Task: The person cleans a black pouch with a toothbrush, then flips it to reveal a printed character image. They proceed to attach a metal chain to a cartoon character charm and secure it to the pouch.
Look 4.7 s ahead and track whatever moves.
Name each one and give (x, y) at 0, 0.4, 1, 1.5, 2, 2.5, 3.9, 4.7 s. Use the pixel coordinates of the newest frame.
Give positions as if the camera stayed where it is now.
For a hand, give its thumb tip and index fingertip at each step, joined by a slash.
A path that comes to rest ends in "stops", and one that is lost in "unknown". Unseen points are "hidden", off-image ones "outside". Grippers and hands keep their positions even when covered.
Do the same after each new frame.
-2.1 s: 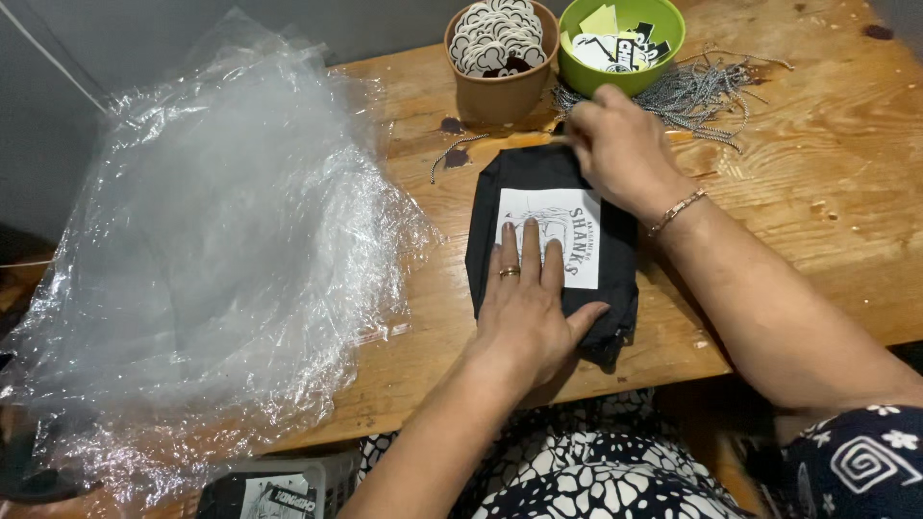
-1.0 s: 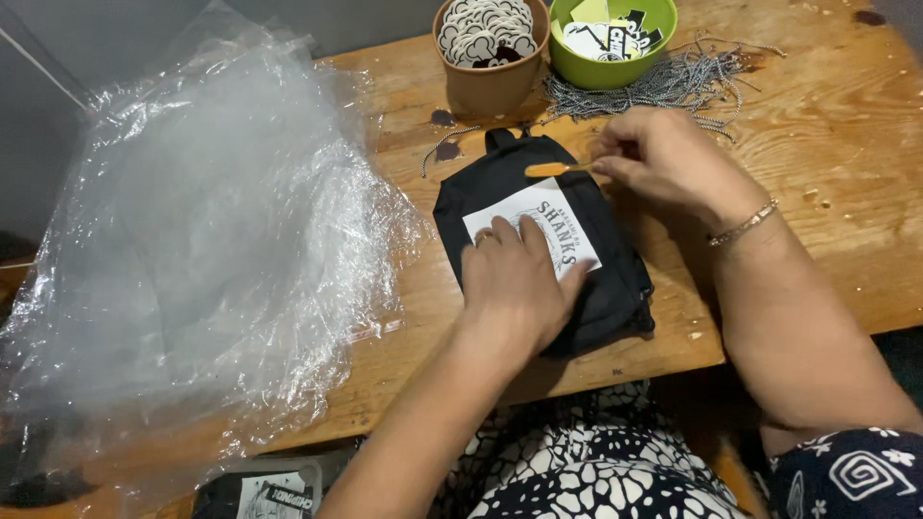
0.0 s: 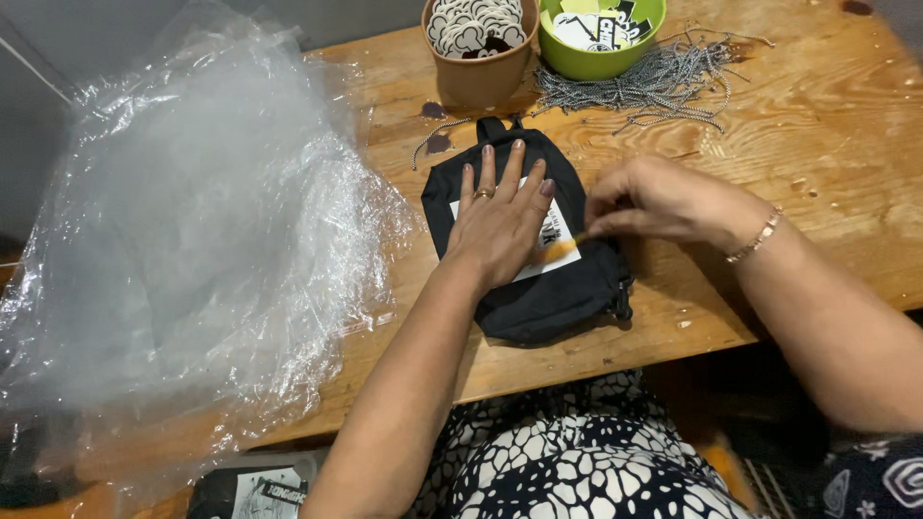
black pouch with printed character patch: (526, 238) (526, 239) (526, 239) (526, 239) (527, 239) (526, 238) (527, 236) (548, 201)
orange toothbrush: (598, 231) (581, 258) (574, 273) (625, 166) (616, 134) (601, 205) (575, 150) (608, 189)
left hand: (550, 189)/(540, 162) (552, 190)/(541, 164) (550, 194)/(541, 163) (550, 197)/(536, 161) (546, 188)/(513, 146) (545, 190)/(511, 145) (534, 181)/(503, 130) (453, 140)/(466, 128)
right hand: (597, 242)/(594, 236) (575, 260)/(578, 255) (572, 270)/(576, 275) (621, 162)/(621, 151) (605, 137)/(611, 131) (598, 206)/(602, 212) (525, 192)/(565, 181) (589, 223)/(595, 210)

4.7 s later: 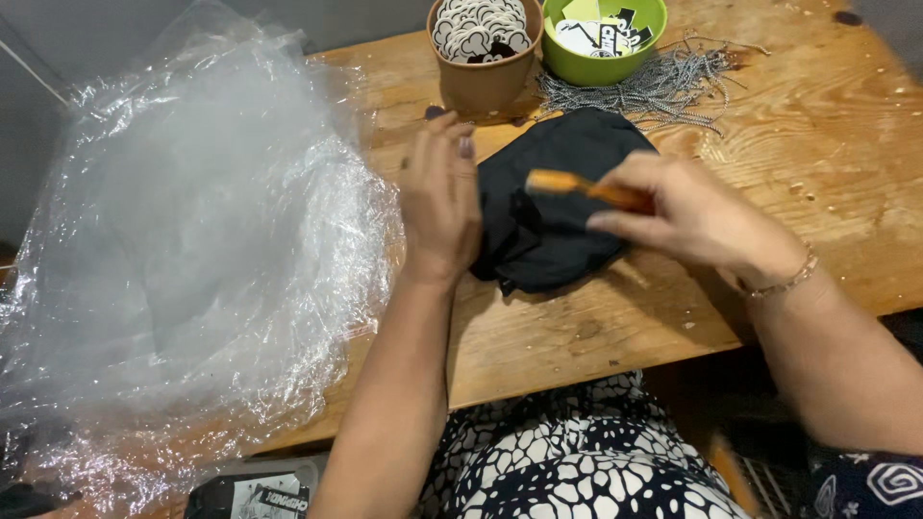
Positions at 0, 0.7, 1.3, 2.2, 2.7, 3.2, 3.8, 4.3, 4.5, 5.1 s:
black pouch with printed character patch: (555, 205) (562, 210) (551, 213) (534, 229) stops
orange toothbrush: (613, 193) (592, 170) (590, 160) (632, 134) (548, 160) (587, 145) (585, 190) (573, 143) (580, 139) (624, 141)
left hand: (462, 144)/(473, 131) (573, 235)/(486, 167) (570, 245)/(474, 184) (567, 237)/(509, 260) (570, 246)/(496, 199) (569, 245)/(495, 197) (576, 251)/(494, 197) (576, 256)/(496, 208) (576, 254)/(500, 206) (576, 261)/(505, 207)
right hand: (595, 227)/(599, 214) (592, 175)/(589, 175) (596, 170)/(591, 167) (628, 138)/(631, 134) (542, 165)/(537, 163) (586, 150)/(582, 141) (580, 191)/(583, 187) (566, 142)/(571, 137) (569, 140)/(580, 133) (615, 143)/(615, 141)

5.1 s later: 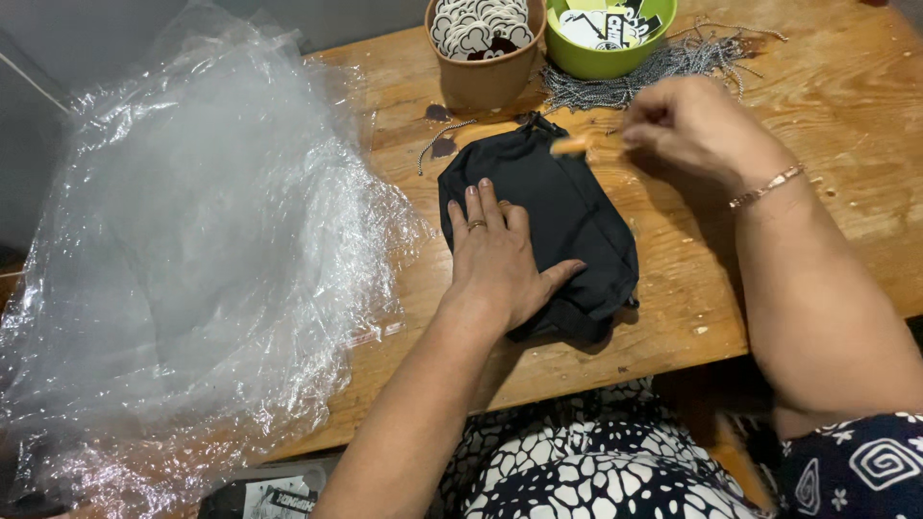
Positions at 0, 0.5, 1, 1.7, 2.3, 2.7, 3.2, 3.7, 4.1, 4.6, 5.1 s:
black pouch with printed character patch: (538, 234) (540, 230) (540, 237) (537, 235) (543, 228) (544, 228) (543, 228) (546, 228) (547, 226) (549, 237) (571, 216)
orange toothbrush: (632, 136) (629, 156) (585, 222) (611, 271) (668, 147) (673, 112) (617, 141) (603, 184) (660, 126) (677, 132) (677, 132)
left hand: (583, 262)/(509, 206) (584, 261)/(507, 206) (577, 318)/(509, 205) (553, 304)/(509, 198) (567, 341)/(511, 193) (565, 342)/(510, 191) (565, 341)/(511, 193) (567, 343)/(511, 192) (567, 341)/(527, 199) (585, 302)/(526, 233) (531, 237)/(515, 185)
right hand: (623, 138)/(622, 137) (624, 163)/(621, 163) (567, 231)/(571, 219) (603, 275)/(611, 272) (668, 149)/(671, 149) (659, 106)/(661, 102) (614, 139)/(620, 140) (594, 191)/(596, 188) (664, 133)/(662, 144) (588, 215)/(590, 165) (531, 236)/(540, 175)

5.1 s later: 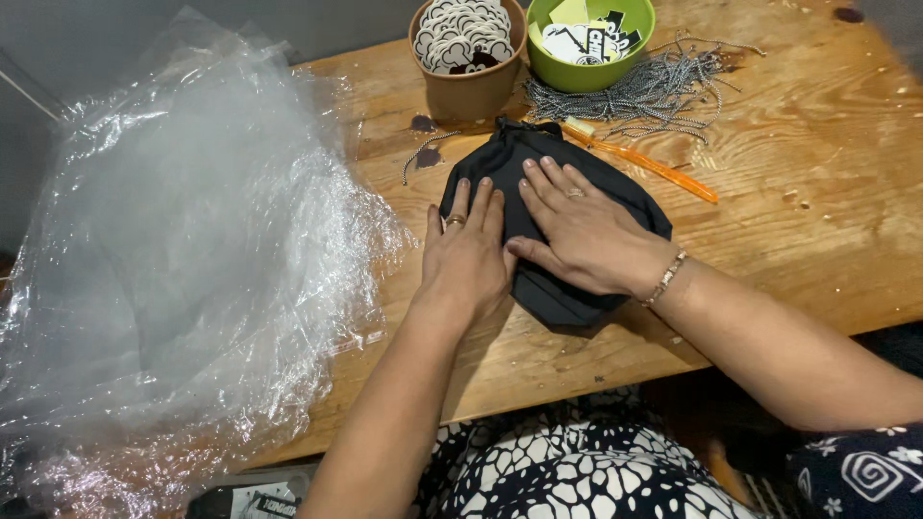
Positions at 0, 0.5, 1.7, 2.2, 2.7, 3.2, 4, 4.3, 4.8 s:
black pouch with printed character patch: (551, 228) (579, 267) (577, 261) (575, 262) (568, 262) (613, 203) (539, 250) (553, 254) (552, 264)
left hand: (512, 248)/(498, 197) (556, 270)/(526, 277) (536, 276)/(505, 212) (533, 272)/(499, 207) (530, 234)/(503, 173) (460, 167)/(546, 201) (456, 228)/(467, 214) (461, 223)/(479, 215) (467, 224)/(478, 207)
right hand: (510, 248)/(522, 188) (646, 214)/(649, 207) (523, 294)/(523, 218) (598, 195)/(659, 115) (614, 175)/(646, 174) (556, 229)/(586, 235) (526, 226)/(542, 168) (487, 292)/(479, 232) (541, 173)/(540, 168)

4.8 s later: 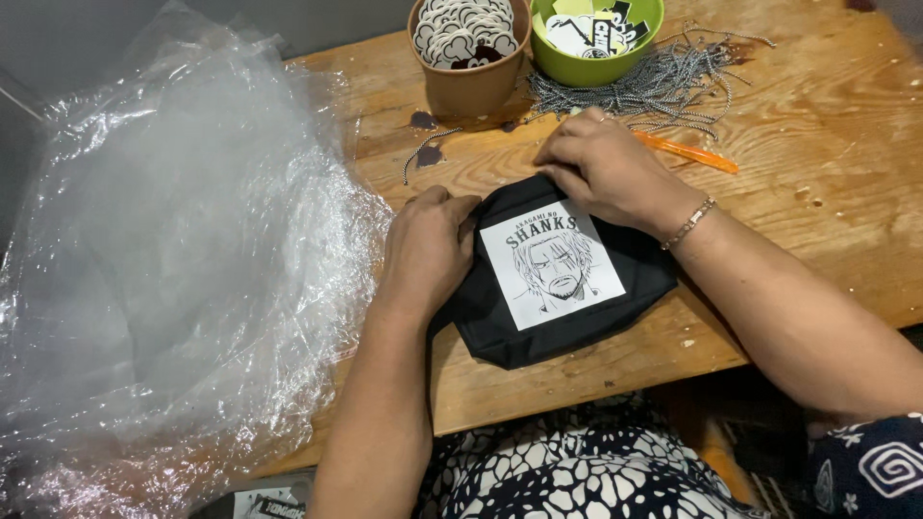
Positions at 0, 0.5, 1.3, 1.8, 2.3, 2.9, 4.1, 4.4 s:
black pouch with printed character patch: (557, 265) (557, 273) (553, 275) (551, 272) (571, 261) (576, 259) (576, 253) (576, 250)
left hand: (470, 225)/(481, 207) (490, 216)/(479, 211) (474, 225)/(472, 228) (454, 264)/(462, 230) (453, 256)/(442, 249) (451, 236)/(443, 233) (411, 158)/(400, 137) (402, 170)/(381, 116)
right hand: (546, 172)/(544, 167) (531, 174)/(557, 176) (513, 191)/(548, 193) (514, 179)/(557, 188) (559, 164)/(585, 177) (505, 234)/(501, 173) (450, 223)/(458, 217) (455, 221)/(453, 222)

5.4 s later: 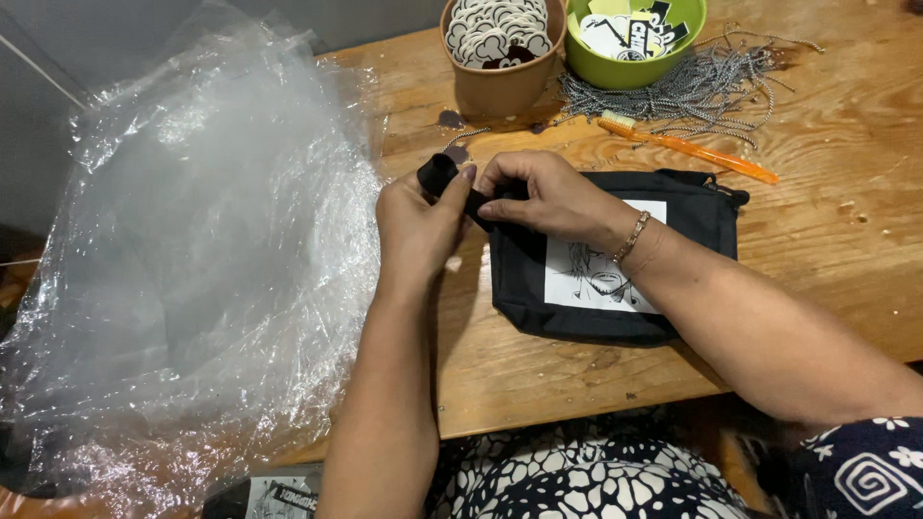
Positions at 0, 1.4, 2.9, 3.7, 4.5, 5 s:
left hand: (461, 173)/(462, 193) (486, 152)/(476, 173) (519, 199)/(519, 209) (514, 185)/(511, 184) (507, 181)/(501, 187) (501, 179)/(495, 192)
right hand: (477, 213)/(476, 198) (480, 201)/(490, 195) (509, 174)/(510, 172) (497, 176)/(497, 158) (514, 208)/(507, 174) (510, 216)/(503, 181)

